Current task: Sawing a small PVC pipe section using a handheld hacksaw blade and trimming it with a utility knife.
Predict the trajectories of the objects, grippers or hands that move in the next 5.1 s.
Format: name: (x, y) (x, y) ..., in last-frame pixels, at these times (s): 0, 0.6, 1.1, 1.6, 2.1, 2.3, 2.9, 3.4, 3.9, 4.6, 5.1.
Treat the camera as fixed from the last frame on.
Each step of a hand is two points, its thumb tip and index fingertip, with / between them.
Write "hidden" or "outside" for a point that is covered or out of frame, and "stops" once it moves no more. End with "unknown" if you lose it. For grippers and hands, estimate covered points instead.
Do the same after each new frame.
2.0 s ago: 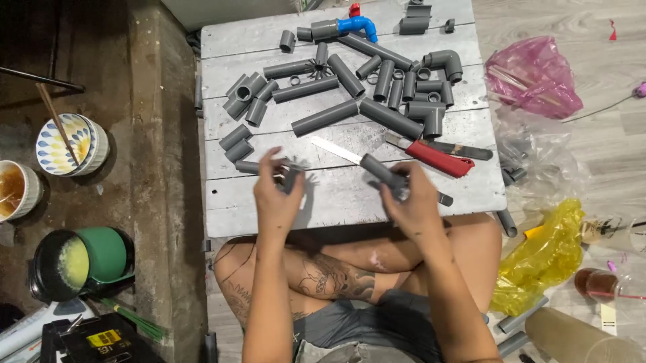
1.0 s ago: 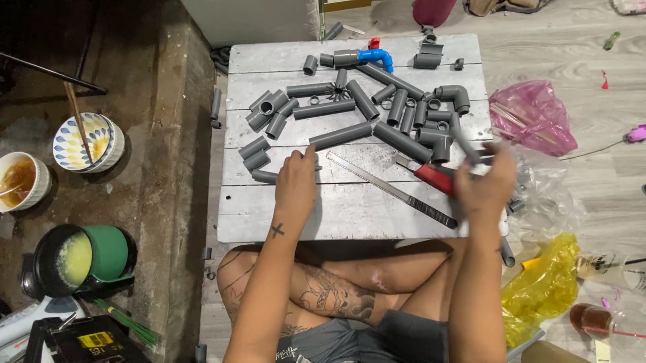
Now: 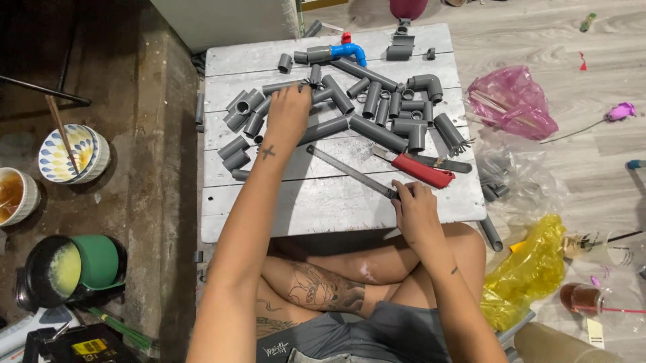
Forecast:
hacksaw blade with black handle: (365, 180) (384, 223) (373, 226) (350, 217) (350, 208) (349, 209) (346, 201) (346, 202) (351, 216) (351, 221) (344, 203)
narrow gray PVC pipe section: (313, 99) (325, 205) stops
left hand: (306, 106)/(306, 93) (335, 207)/(338, 192) (340, 204)/(338, 195) stops
right hand: (397, 199)/(396, 183) (399, 254)/(404, 250) (385, 259)/(388, 266) (361, 256)/(362, 262) (358, 246)/(362, 254) (360, 250)/(362, 259) (355, 239)/(359, 245) (357, 244)/(360, 246) (363, 255)/(367, 256) (360, 269)/(367, 269) (358, 249)/(362, 250)

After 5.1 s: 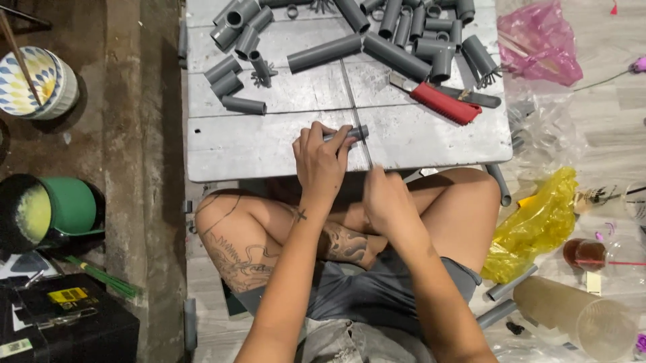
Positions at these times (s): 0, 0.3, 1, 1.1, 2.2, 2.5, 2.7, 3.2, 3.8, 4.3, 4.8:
hacksaw blade with black handle: (360, 132) (363, 133) (368, 153) (365, 142) (363, 142) (363, 138) (359, 125) (367, 154) (367, 156) (365, 144) (373, 140)
narrow gray PVC pipe section: (336, 136) (336, 136) (336, 135) (337, 134) (334, 136) (334, 136) (335, 135) (335, 136) (335, 136) (333, 132) (333, 122)
left hand: (354, 139)/(349, 129) (355, 138)/(349, 130) (353, 137)/(349, 129) (354, 137)/(350, 128) (353, 138)/(347, 129) (354, 139)/(348, 129) (354, 138)/(348, 128) (354, 139)/(348, 129) (353, 138)/(348, 128) (351, 134)/(344, 125) (350, 123)/(345, 112)
right hand: (372, 189)/(375, 192) (372, 185)/(375, 193) (382, 209)/(385, 212) (378, 196)/(380, 197) (376, 197)/(379, 199) (374, 190)/(376, 196) (373, 174)/(374, 182) (374, 210)/(380, 214) (376, 207)/(379, 209) (379, 187)/(379, 193) (386, 183)/(385, 190)

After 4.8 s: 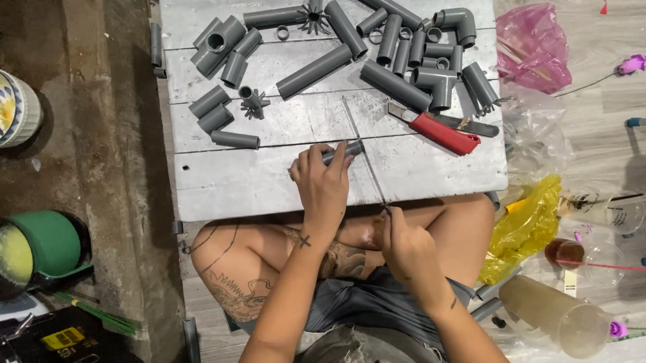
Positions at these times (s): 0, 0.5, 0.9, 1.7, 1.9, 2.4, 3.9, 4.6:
hacksaw blade with black handle: (372, 173) (364, 162) (365, 158) (369, 170) (377, 181) (375, 178) (361, 146) (361, 146)
right hand: (387, 219)/(386, 225) (382, 211)/(381, 214) (376, 205)/(382, 208) (378, 218)/(378, 215) (388, 229)/(388, 227) (385, 224)/(389, 221) (371, 188)/(377, 198) (373, 194)/(377, 200)

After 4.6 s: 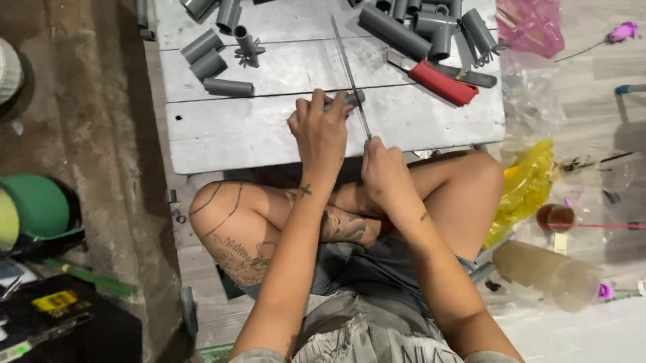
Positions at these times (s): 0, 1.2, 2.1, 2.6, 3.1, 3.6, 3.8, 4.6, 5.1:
hacksaw blade with black handle: (358, 101) (368, 117) (367, 120) (368, 115) (390, 159) (388, 156) (385, 137) (380, 85) (376, 73)
narrow gray PVC pipe section: (329, 105) (332, 106) (330, 106) (333, 105) (327, 104) (323, 99) (314, 83) (333, 47) outside
left hand: (351, 105)/(343, 97) (349, 106)/(348, 101) (349, 108)/(343, 100) (352, 106)/(348, 100) (350, 106)/(342, 97) (339, 100)/(337, 84) (334, 83)/(329, 66) (354, 56)/(347, 25) (483, 0)/outside
right hand: (371, 150)/(375, 158) (376, 164)/(376, 164) (371, 168)/(377, 172) (376, 163)/(373, 161) (404, 197)/(411, 218) (419, 204)/(410, 199) (420, 179)/(410, 174) (402, 126)/(404, 105) (399, 118)/(407, 115)

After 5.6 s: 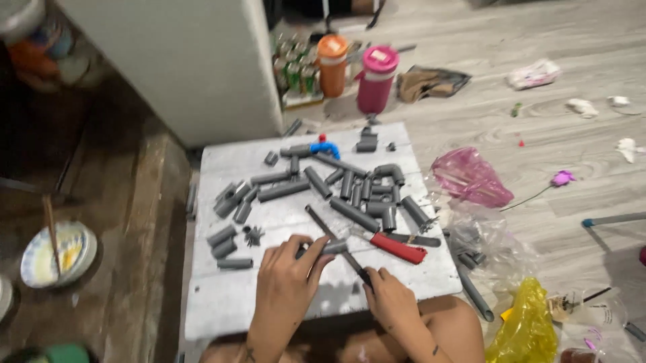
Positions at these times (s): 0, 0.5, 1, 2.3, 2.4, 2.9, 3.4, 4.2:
hacksaw blade with black handle: (346, 254) (342, 251) (347, 255) (349, 274) (347, 274) (348, 270) stops
narrow gray PVC pipe section: (315, 251) (315, 269) (309, 273) (320, 281) stops
left hand: (331, 257)/(327, 237) (323, 270)/(321, 257) (321, 271)/(314, 258) (340, 282)/(337, 270) stops
right hand: (364, 287)/(367, 271) (361, 281)/(367, 267) (371, 288)/(373, 273) (361, 320)/(362, 315) (360, 320)/(360, 318) (363, 312)/(364, 314) (361, 304)/(362, 308) (361, 314)/(359, 316)

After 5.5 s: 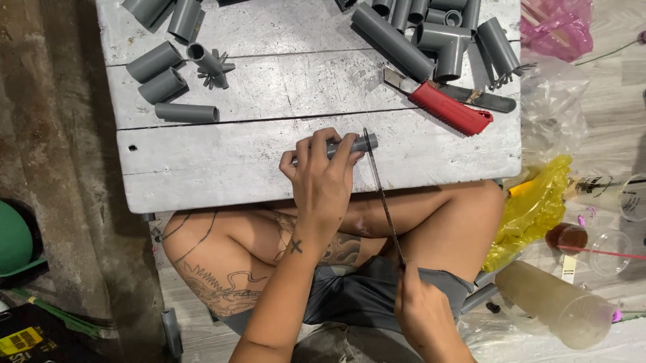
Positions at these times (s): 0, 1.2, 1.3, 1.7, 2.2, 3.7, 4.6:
hacksaw blade with black handle: (391, 226) (381, 181) (373, 162) (361, 135) (389, 209) (374, 176) (363, 138)
right hand: (400, 283)/(406, 279) (398, 244)/(402, 241) (395, 224)/(392, 212) (365, 215)/(381, 204) (408, 263)/(407, 245) (404, 242)/(398, 211) (374, 184)/(382, 181)

